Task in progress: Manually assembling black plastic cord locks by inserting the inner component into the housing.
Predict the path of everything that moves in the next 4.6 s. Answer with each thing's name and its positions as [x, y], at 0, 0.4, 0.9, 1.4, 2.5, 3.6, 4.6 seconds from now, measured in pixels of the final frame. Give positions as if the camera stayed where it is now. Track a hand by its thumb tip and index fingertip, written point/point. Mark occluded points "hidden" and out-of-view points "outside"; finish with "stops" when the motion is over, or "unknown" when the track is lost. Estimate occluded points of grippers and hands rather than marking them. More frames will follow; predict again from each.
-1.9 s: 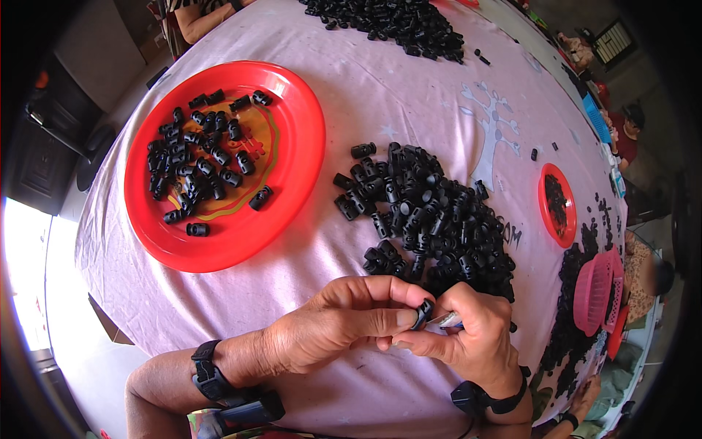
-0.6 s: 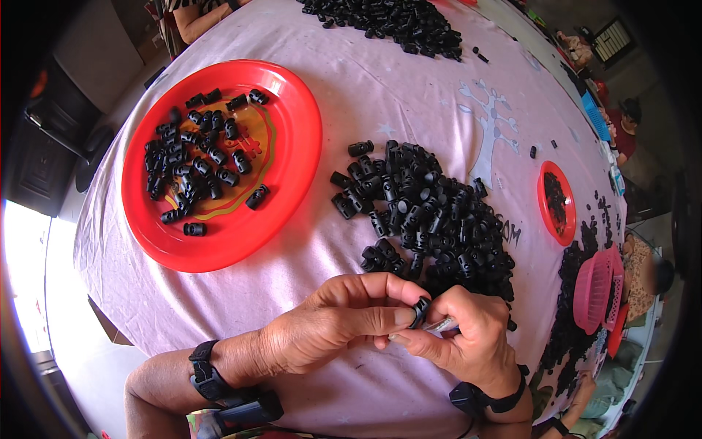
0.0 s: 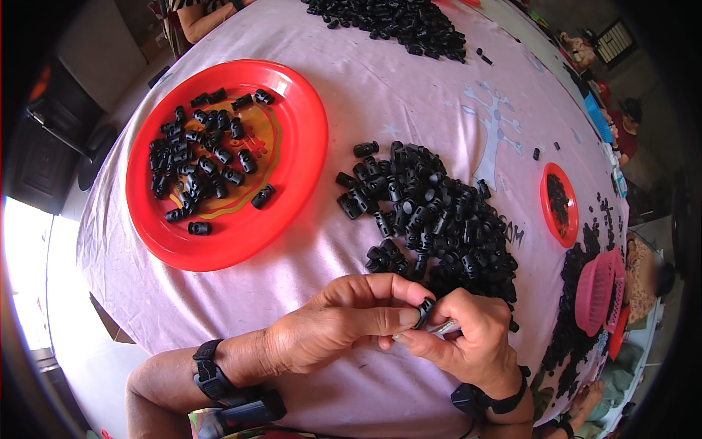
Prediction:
small silver metal tool: [444, 328] [448, 330] [462, 322] [458, 340] [460, 339] [468, 332] [463, 351]
left hand: [407, 317]/[423, 304] [409, 315]/[424, 304] [408, 318]/[426, 303] [417, 320]/[431, 306] [420, 327]/[433, 315] [414, 330]/[435, 311] [412, 314]/[426, 301]
right hand: [402, 335]/[438, 323] [404, 335]/[440, 325] [405, 340]/[451, 314] [408, 336]/[426, 291] [412, 336]/[430, 296] [416, 336]/[429, 289] [417, 327]/[437, 302]

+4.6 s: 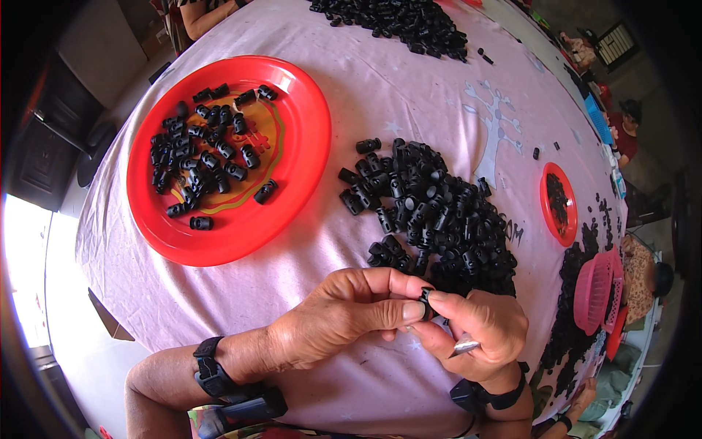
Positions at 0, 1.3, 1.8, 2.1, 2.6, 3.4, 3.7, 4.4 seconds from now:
small silver metal tool: [464, 347] [479, 331] [490, 329] [508, 320] [482, 302] [467, 327] [457, 328] [463, 329]
black plastic cord lock: [427, 304] [427, 298] [434, 303] [314, 209] [150, 168] stops
black plastic cord lock: hidden hidden hidden hidden hidden [401, 296] [410, 310] [417, 309]
left hand: [413, 310]/[427, 297] [409, 290]/[419, 294] [425, 299]/[429, 306] [253, 197]/[298, 198] [344, 245]/[362, 228] [403, 275]/[402, 282] [409, 289]/[414, 299] [409, 320]/[423, 296]
right hand: [418, 323]/[438, 298] [429, 317]/[448, 307] [443, 314]/[458, 312] [465, 301]/[478, 299] [452, 294]/[464, 291] [425, 327]/[440, 286] [412, 331]/[425, 282] [415, 329]/[428, 285]

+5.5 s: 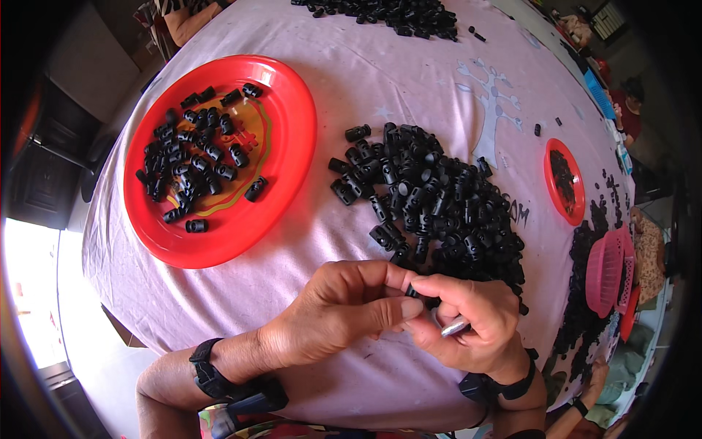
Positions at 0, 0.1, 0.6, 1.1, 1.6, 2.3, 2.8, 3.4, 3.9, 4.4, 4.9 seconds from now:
small silver metal tool: [454, 326] [455, 319] [464, 323] [463, 324] [450, 312] [445, 308] [443, 308] [441, 309] [440, 311] stops
black plastic cord lock: [414, 295] [413, 293] [417, 300] [415, 303] [415, 301] [418, 308] stops
right hand: [414, 317]/[423, 281] [414, 312]/[422, 272] [420, 317]/[425, 273] [416, 322]/[427, 276] [399, 329]/[445, 306] [395, 333]/[443, 307] [393, 334]/[443, 306] [392, 335]/[446, 308] [390, 339]/[446, 307] [390, 335]/[444, 311] [389, 333]/[447, 315]

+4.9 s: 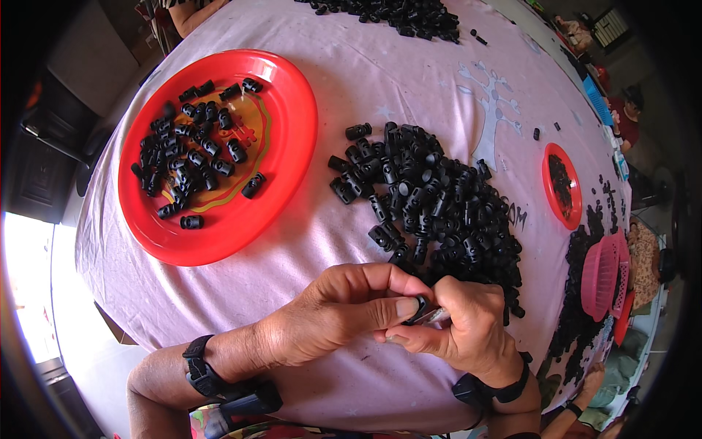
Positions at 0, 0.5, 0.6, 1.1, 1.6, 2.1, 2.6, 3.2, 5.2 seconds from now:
small silver metal tool: [437, 315] [437, 313] [436, 313] [438, 313] [438, 313] [444, 309] [446, 309] [459, 326] [470, 322]
left hand: [411, 304]/[428, 294] [409, 300]/[426, 291] [410, 303]/[427, 291] [408, 301]/[425, 291] [407, 306]/[426, 295] [404, 301]/[427, 291] [406, 304]/[428, 294] [409, 304]/[425, 292] [408, 321]/[430, 293]
right hand: [387, 334]/[445, 316] [388, 332]/[444, 315] [388, 331]/[442, 315] [388, 330]/[442, 315] [389, 333]/[442, 315] [394, 334]/[440, 306] [394, 334]/[449, 310] [405, 326]/[432, 286] [419, 324]/[428, 283]

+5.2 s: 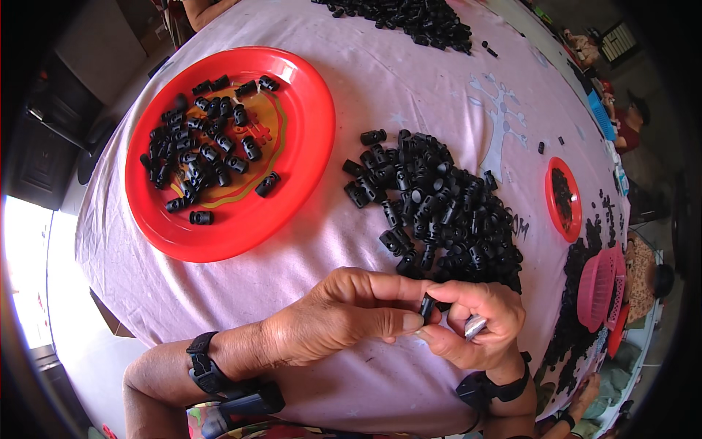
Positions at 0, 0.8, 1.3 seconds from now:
small silver metal tool: [474, 327] [472, 331] [466, 343]
left hand: [415, 324]/[436, 298] [415, 310]/[432, 299] [415, 294]/[432, 293]

